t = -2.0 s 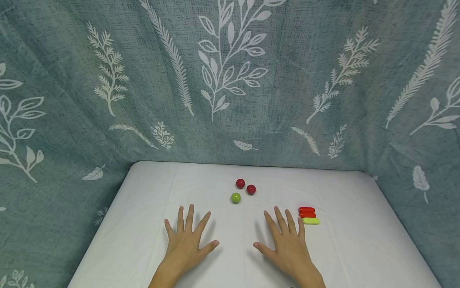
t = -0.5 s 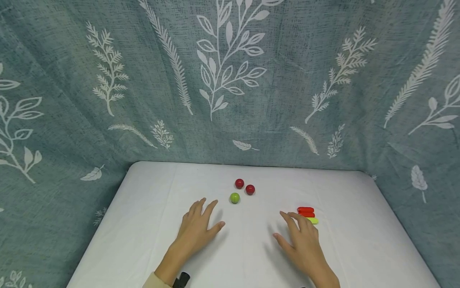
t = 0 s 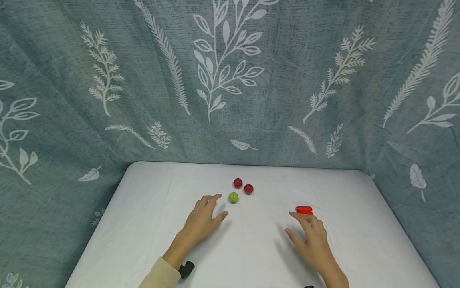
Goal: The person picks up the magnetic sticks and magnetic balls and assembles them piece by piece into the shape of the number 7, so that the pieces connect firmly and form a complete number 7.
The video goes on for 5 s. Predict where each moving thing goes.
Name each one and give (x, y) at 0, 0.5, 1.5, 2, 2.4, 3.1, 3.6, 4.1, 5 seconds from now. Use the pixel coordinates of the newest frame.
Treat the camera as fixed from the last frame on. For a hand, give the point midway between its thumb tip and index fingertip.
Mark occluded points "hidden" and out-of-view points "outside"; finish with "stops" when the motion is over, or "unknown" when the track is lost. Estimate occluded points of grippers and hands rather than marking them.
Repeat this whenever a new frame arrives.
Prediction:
green magnetic ball: (233, 198) (233, 198) (233, 198) (233, 197) (233, 197) (231, 200) (222, 205) (209, 210) (204, 213)
lime green magnetic stick: (308, 220) (308, 220) (308, 222) (308, 222) (308, 222) (305, 222) (289, 218) (269, 214) (238, 211)
left hand: (230, 201) (235, 193) (239, 195) (239, 195) (239, 194) (237, 197) (229, 201) (216, 206) (212, 209)
right hand: (292, 220) (304, 218) (313, 218) (312, 219) (312, 219) (309, 220) (294, 216) (274, 212) (244, 210)

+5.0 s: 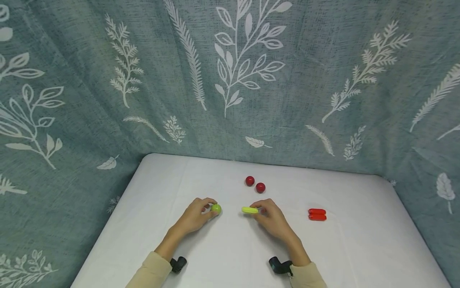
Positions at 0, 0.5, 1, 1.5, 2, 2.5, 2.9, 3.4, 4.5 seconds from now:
lime green magnetic stick: (250, 210) (240, 212) (234, 213) (230, 212) stops
right hand: (256, 210) (246, 211) (240, 211) (237, 210) (237, 210) (239, 209) (247, 204) (262, 190) (265, 186)

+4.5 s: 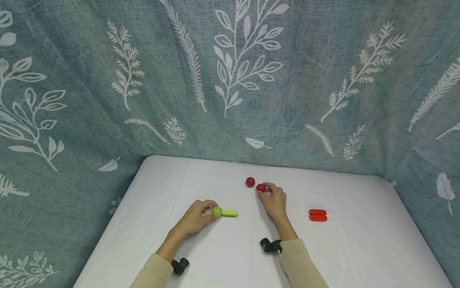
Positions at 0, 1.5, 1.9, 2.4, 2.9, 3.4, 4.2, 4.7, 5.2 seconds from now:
red magnetic ball: (261, 188) (256, 202) (251, 207) (246, 214) stops
right hand: (265, 186) (260, 199) (255, 204) (250, 212) (247, 213) (247, 213) (248, 212) (265, 210) (286, 211)

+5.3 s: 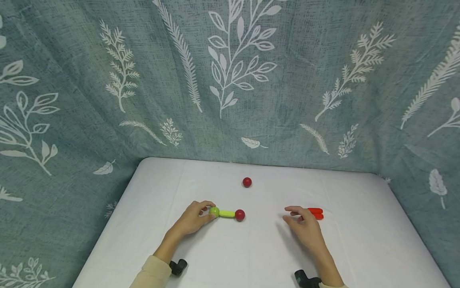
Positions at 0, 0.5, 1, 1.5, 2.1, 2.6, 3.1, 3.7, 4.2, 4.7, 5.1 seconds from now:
red magnetic stick: (318, 216) (318, 216) (318, 216) (314, 217) (315, 220) (313, 221) (302, 222) (286, 221) (272, 222) (259, 223) (250, 224)
right hand: (288, 210) (309, 210) (317, 213) (317, 214) (317, 217) (314, 218) (302, 219) (287, 218) (274, 219) (262, 220) (253, 223)

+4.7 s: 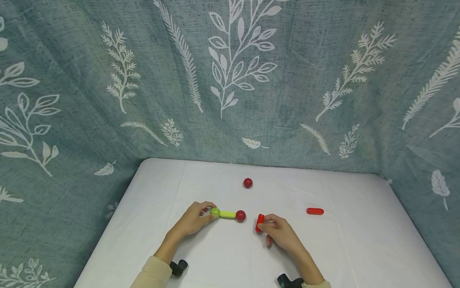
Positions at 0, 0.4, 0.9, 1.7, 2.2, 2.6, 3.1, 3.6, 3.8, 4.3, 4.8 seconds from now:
red magnetic stick: (259, 223) (250, 225) (243, 229) (239, 230) (238, 230) stops
right hand: (263, 221) (254, 224) (247, 228) (244, 230) (242, 227) (241, 227) (241, 226) (241, 226) (247, 226) (275, 219) (306, 210)

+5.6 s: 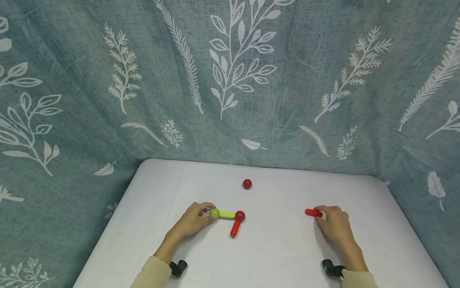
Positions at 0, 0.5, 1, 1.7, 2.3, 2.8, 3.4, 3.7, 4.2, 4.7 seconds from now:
red magnetic stick: (313, 213) (313, 213) (302, 212) (277, 222) (258, 233) (237, 244) (228, 246) stops
right hand: (318, 212) (317, 212) (305, 212) (279, 222) (261, 233) (240, 244) (232, 246) (232, 245) (234, 241) (238, 230)

